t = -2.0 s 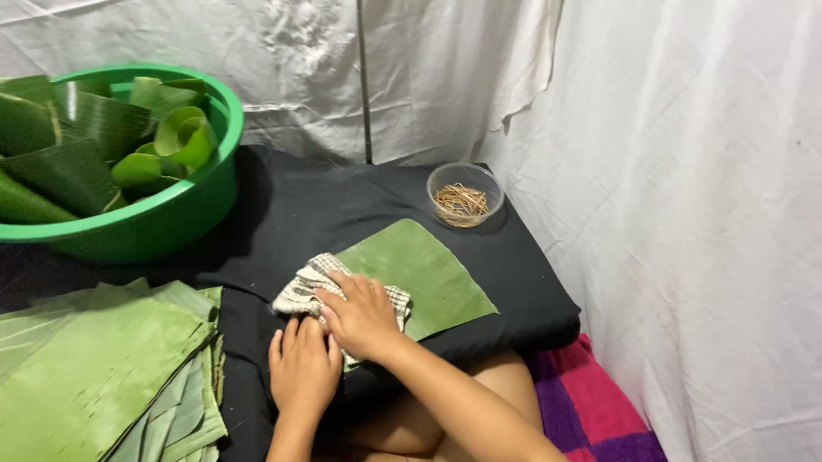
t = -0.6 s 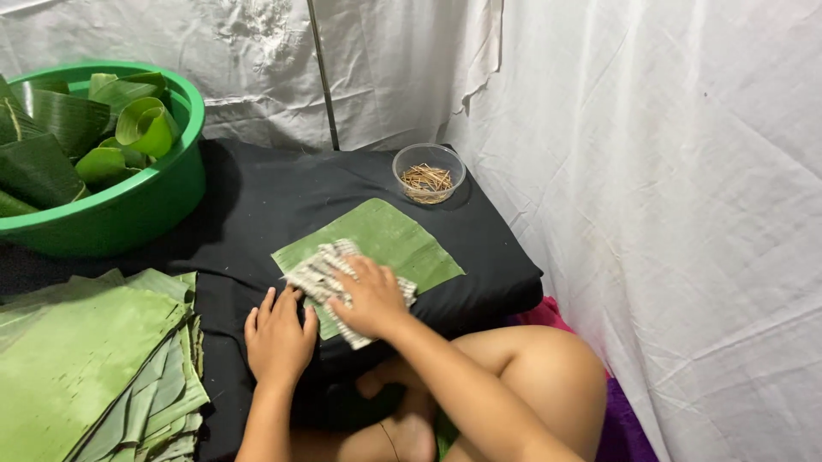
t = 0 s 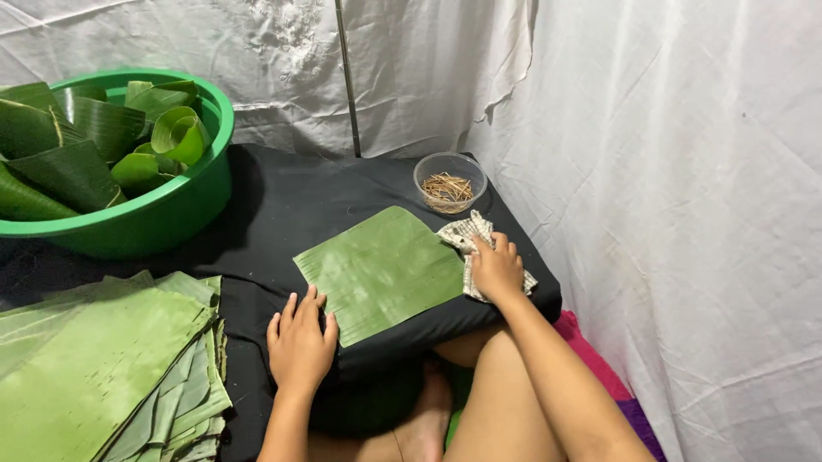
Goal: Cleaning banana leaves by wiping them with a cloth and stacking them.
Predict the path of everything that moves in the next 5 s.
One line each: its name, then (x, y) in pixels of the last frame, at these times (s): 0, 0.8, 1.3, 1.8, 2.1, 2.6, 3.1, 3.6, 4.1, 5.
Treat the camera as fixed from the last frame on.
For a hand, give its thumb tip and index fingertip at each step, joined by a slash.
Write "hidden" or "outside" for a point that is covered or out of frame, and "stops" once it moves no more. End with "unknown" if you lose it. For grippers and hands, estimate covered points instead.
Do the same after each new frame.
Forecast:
white checked cloth: (483, 255) (359, 246) (331, 275) (385, 228) (335, 268) (409, 249) (339, 293) (424, 264) (341, 292) (338, 283)
right hand: (475, 255)/(474, 235) (331, 249)/(329, 233) (314, 287)/(300, 272) (371, 229)/(371, 217) (315, 279)/(317, 257) (398, 253)/(397, 240) (323, 317)/(324, 292) (406, 270)/(411, 251) (322, 307)/(327, 289) (323, 297)/(318, 284)

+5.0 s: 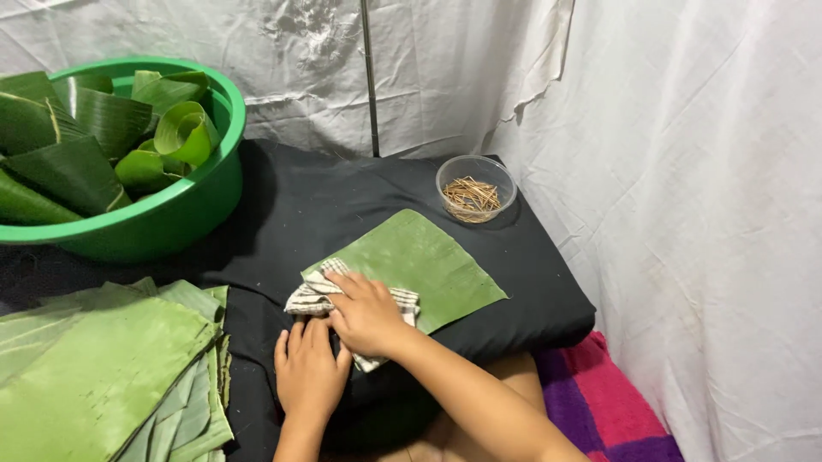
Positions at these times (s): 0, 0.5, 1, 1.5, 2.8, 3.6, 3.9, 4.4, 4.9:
white checked cloth: (351, 308) (423, 239) (390, 304) (419, 295) (540, 292) (540, 292) (532, 281) (352, 303) (448, 257)
square-cut banana leaf: (405, 278) (405, 278) (405, 278) (405, 278) (398, 290) (415, 295) (410, 311) stops
left hand: (346, 340)/(331, 326) (342, 341)/(334, 323) (344, 340)/(335, 321) (344, 340)/(334, 319) (382, 378)/(370, 338) (322, 288)/(307, 269) (337, 327)/(330, 304) (341, 358)/(331, 316) (341, 366)/(323, 309)
right hand: (334, 313)/(328, 297) (394, 235)/(404, 218) (355, 319)/(356, 296) (384, 310)/(391, 298) (455, 322)/(451, 308) (497, 215)/(496, 196) (514, 299)/(520, 272) (325, 311)/(317, 289) (421, 257)/(421, 232)

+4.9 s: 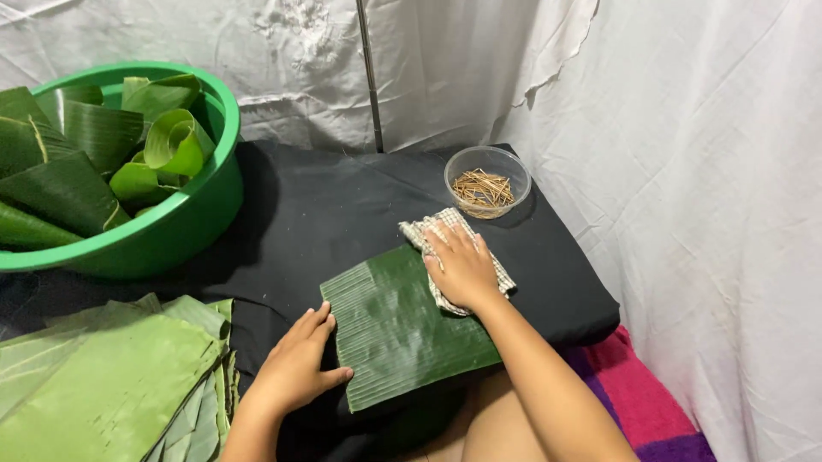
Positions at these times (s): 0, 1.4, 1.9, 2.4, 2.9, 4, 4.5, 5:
white checked cloth: (456, 259) (398, 357) (450, 321) (401, 311) (400, 287) (367, 345) (446, 312) (372, 356)
left hand: (349, 375)/(329, 317) (343, 375)/(327, 316) (360, 359)/(337, 287) (452, 326)/(425, 292) (445, 301)/(416, 261) (418, 354)/(387, 309) (500, 330)/(468, 285) (431, 374)/(401, 324)
right hand: (427, 258)/(427, 231) (356, 395)/(354, 350) (437, 304)/(439, 292) (465, 274)/(444, 255) (466, 274)/(455, 238) (479, 254)/(453, 248) stops

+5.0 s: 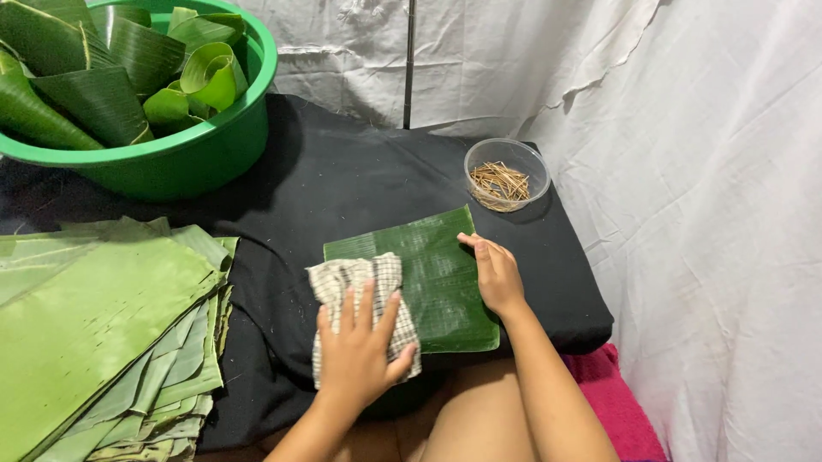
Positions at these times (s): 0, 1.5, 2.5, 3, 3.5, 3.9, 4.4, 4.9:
white checked cloth: (362, 316) (434, 253) (425, 253) (437, 251) (389, 245) (407, 253) (458, 289) (456, 309)
left hand: (415, 347)/(395, 294) (486, 278)/(465, 239) (476, 275)/(451, 232) (362, 291)/(352, 257) (357, 298)/(342, 265) stops
right hand: (482, 243)/(459, 238) (489, 240)/(466, 237) (487, 239)/(464, 241) (442, 250)/(446, 225) (374, 259)/(373, 227) (383, 272)/(392, 230) (430, 308)/(442, 265) (441, 336)/(445, 300)

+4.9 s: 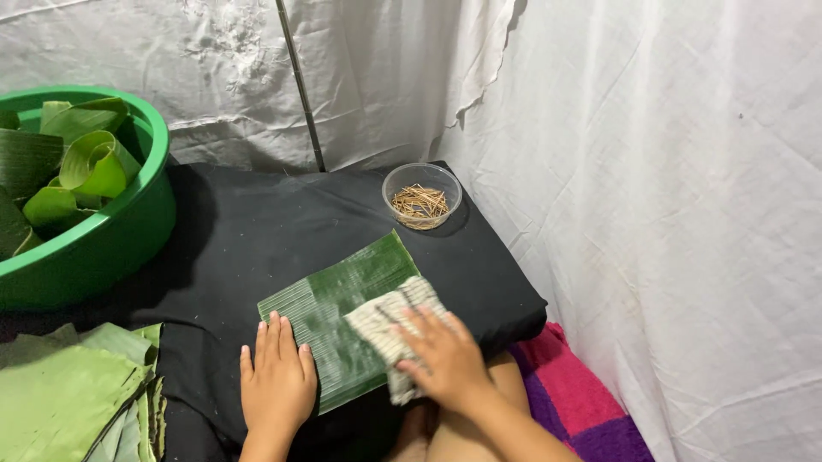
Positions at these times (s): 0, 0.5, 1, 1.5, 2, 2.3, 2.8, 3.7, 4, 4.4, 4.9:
white checked cloth: (403, 334) (496, 268) (502, 273) (502, 273) (497, 263) (446, 258) (336, 304) (349, 278) (331, 313) (381, 298) (321, 346)
square-cut banana leaf: (351, 320) (351, 320) (359, 314) (379, 313) (365, 313) stops
left hand: (304, 349)/(284, 320) (353, 426)/(340, 349) (299, 372)/(302, 350) (277, 293)/(281, 276) (322, 375)/(294, 323) (328, 375)/(290, 323) (322, 385)/(288, 327) (320, 390)/(285, 326) (319, 392)/(288, 326) (321, 391)/(288, 326) (308, 390)/(292, 346)
right hand: (400, 363)/(395, 327) (471, 303)/(466, 268) (454, 319)/(426, 302) (410, 231)/(408, 223) (491, 273)/(487, 246) (456, 264)/(450, 242) (310, 320)/(300, 295) (321, 281)/(321, 258) (312, 317)/(306, 290) (358, 309)/(355, 276) (295, 362)/(292, 329)

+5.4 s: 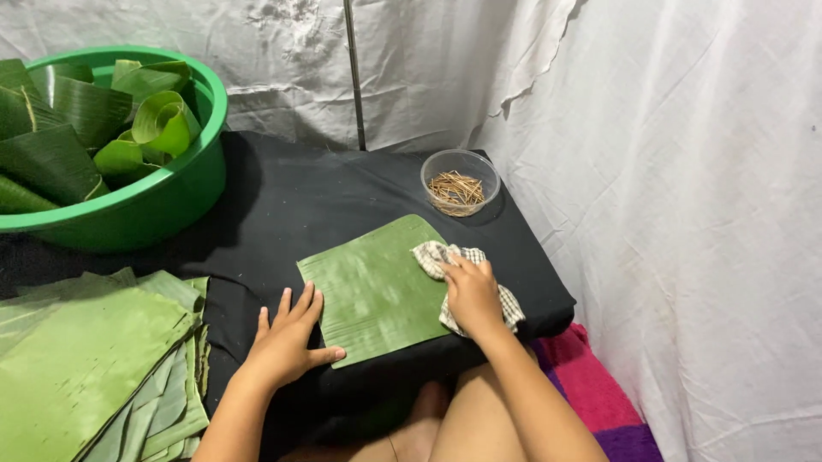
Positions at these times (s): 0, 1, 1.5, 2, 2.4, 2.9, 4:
white checked cloth: (466, 286) (414, 266) (332, 287) (425, 287) (359, 309) (427, 296) (422, 265)
left hand: (343, 354)/(319, 293) (446, 266)/(426, 239) (352, 280)/(326, 259) (457, 283)/(426, 258) (392, 299)/(357, 279) (383, 281)/(383, 259) (353, 304)/(331, 277)
right hand: (452, 278)/(440, 263) (454, 269)/(450, 229) (450, 256)/(446, 235) (464, 247)/(449, 232) (461, 247)/(442, 238) (450, 260)/(440, 250) (391, 266)/(387, 246)

